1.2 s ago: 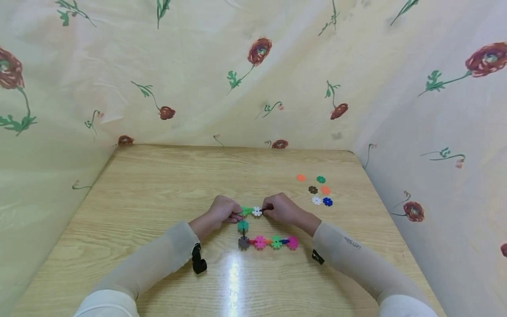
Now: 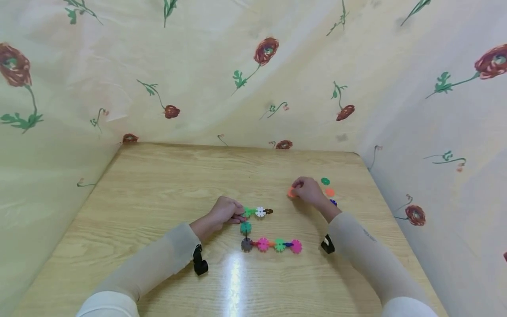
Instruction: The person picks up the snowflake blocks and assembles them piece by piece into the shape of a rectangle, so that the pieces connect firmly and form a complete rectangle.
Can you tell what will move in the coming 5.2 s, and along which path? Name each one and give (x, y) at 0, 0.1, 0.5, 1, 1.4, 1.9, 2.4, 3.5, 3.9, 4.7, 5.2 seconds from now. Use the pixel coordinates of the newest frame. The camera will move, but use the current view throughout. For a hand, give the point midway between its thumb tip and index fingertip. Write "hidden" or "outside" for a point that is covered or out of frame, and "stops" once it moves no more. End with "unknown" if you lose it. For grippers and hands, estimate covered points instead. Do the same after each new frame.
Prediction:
orange snowflake block: (292, 193) (286, 198) (279, 211) stops
brown snowflake block: (318, 191) (318, 191) (318, 191) (318, 191) (318, 191) (318, 191) hidden (302, 195) (290, 206) (288, 212) (288, 211)
right hand: (300, 191) (295, 195) (288, 208) (286, 210) (285, 212) (283, 212) (311, 194) (308, 197) (300, 205) (295, 216) (294, 215)

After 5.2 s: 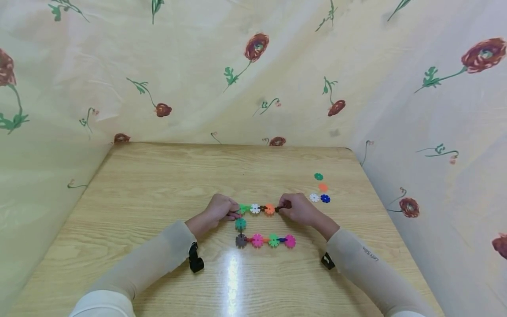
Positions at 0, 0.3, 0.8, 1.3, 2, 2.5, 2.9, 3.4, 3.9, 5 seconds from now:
white snowflake block: (314, 197) (314, 197) (314, 197) (314, 197) (314, 197) (314, 197) (314, 197) (314, 197) (314, 197) (287, 204)
left hand: (248, 206) (248, 207) (247, 208) (246, 210) (245, 210) (248, 207) (274, 214) (274, 215) (273, 216) (281, 209)
right hand: (288, 211) (287, 210) (285, 212) (285, 210) (285, 211) (284, 211) (284, 211) (281, 212) (282, 209) (295, 203)

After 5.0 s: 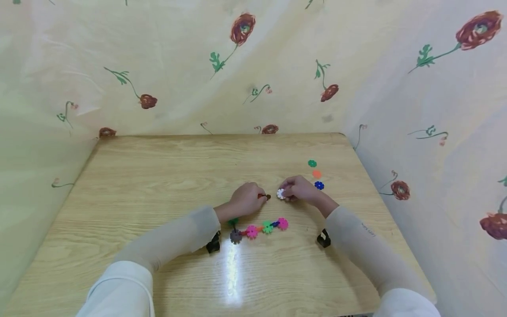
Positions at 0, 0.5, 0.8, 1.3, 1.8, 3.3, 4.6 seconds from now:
multicolored snowflake block assembly: (253, 217) (253, 217) (254, 217) (254, 216) (247, 214) (241, 223) (242, 222)
brown snowflake block: (266, 196) (266, 195) (266, 197) (264, 194) (244, 188) (225, 206) (226, 205)
white snowflake block: (281, 194) (274, 195) (272, 197) (270, 193) (250, 187) (224, 200) (226, 198)
blue snowflake block: (319, 185) (319, 185) (319, 185) (319, 185) hidden (240, 191) (233, 197)
left hand: (275, 199) (275, 197) (276, 198) (274, 196) (252, 196) (232, 196) (232, 195)
right hand: (290, 192) (282, 193) (281, 193) (278, 190) (323, 178) (252, 192) (252, 190)

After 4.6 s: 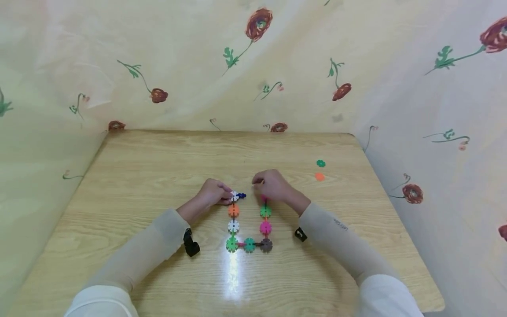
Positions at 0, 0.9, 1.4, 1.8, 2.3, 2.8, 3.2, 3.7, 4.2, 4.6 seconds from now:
orange snowflake block: (320, 177) (320, 177) (319, 176) (318, 175) (263, 187) (251, 193) stops
right hand: (261, 189) (274, 196) (327, 174) (324, 177) (271, 185) (258, 191) stops

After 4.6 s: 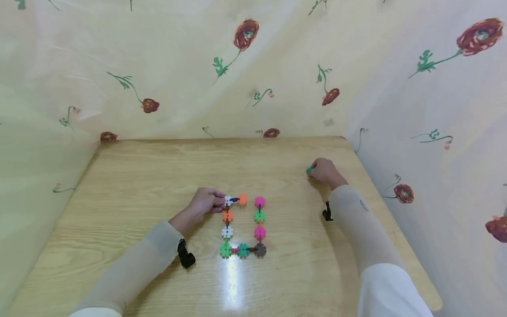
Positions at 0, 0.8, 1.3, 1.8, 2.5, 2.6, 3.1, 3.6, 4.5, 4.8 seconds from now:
green snowflake block: (309, 171) (251, 197) (250, 197) stops
right hand: (317, 171) (259, 199) (259, 200) (257, 201) (271, 192) (270, 195) (267, 200) stops

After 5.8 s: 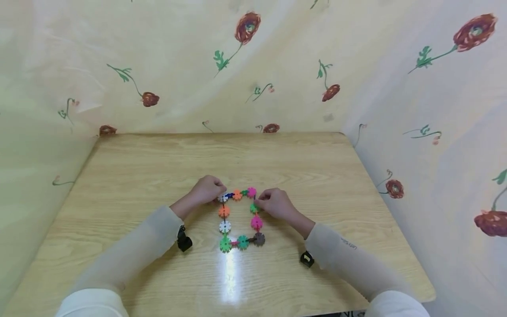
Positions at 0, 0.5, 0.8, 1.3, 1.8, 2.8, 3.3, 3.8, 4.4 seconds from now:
multicolored snowflake block assembly: (240, 218) (256, 214) (258, 211) (258, 211) (258, 211) (253, 210) (244, 198) (239, 172) (238, 171)
brown snowflake block: (224, 219) (252, 226) (260, 225) (259, 225) (260, 225) (256, 224) (245, 212) (241, 184) (239, 182)
orange snowflake block: (224, 212) (245, 224) (252, 226) (251, 226) (252, 226) (247, 225) (237, 213) (233, 186) (232, 183)
brown snowflake block: (223, 204) (238, 219) (243, 225) (243, 225) (244, 226) (239, 224) (229, 211) (226, 184) (225, 183)
white snowflake block: (223, 197) (230, 217) (235, 225) (234, 226) (235, 227) (231, 225) (221, 212) (219, 184) (217, 183)
blue snowflake block: (230, 195) (233, 211) (235, 217) (234, 218) (235, 220) (231, 218) (223, 205) (219, 177) (218, 176)
orange snowflake block: (237, 195) (235, 204) (234, 209) (233, 211) (234, 213) (231, 211) (224, 198) (220, 172) (219, 171)
green snowflake block: (245, 193) (236, 197) (233, 202) (233, 204) (233, 205) (229, 204) (223, 191) (219, 166) (218, 165)
left hand: (234, 191) (238, 214) (235, 210) (241, 194) (241, 195) (237, 210) (229, 197) (226, 170) (226, 170)
right hand: (264, 204) (258, 191) (253, 193) (251, 195) (248, 195) (284, 204) (274, 193) (268, 168) (267, 167)

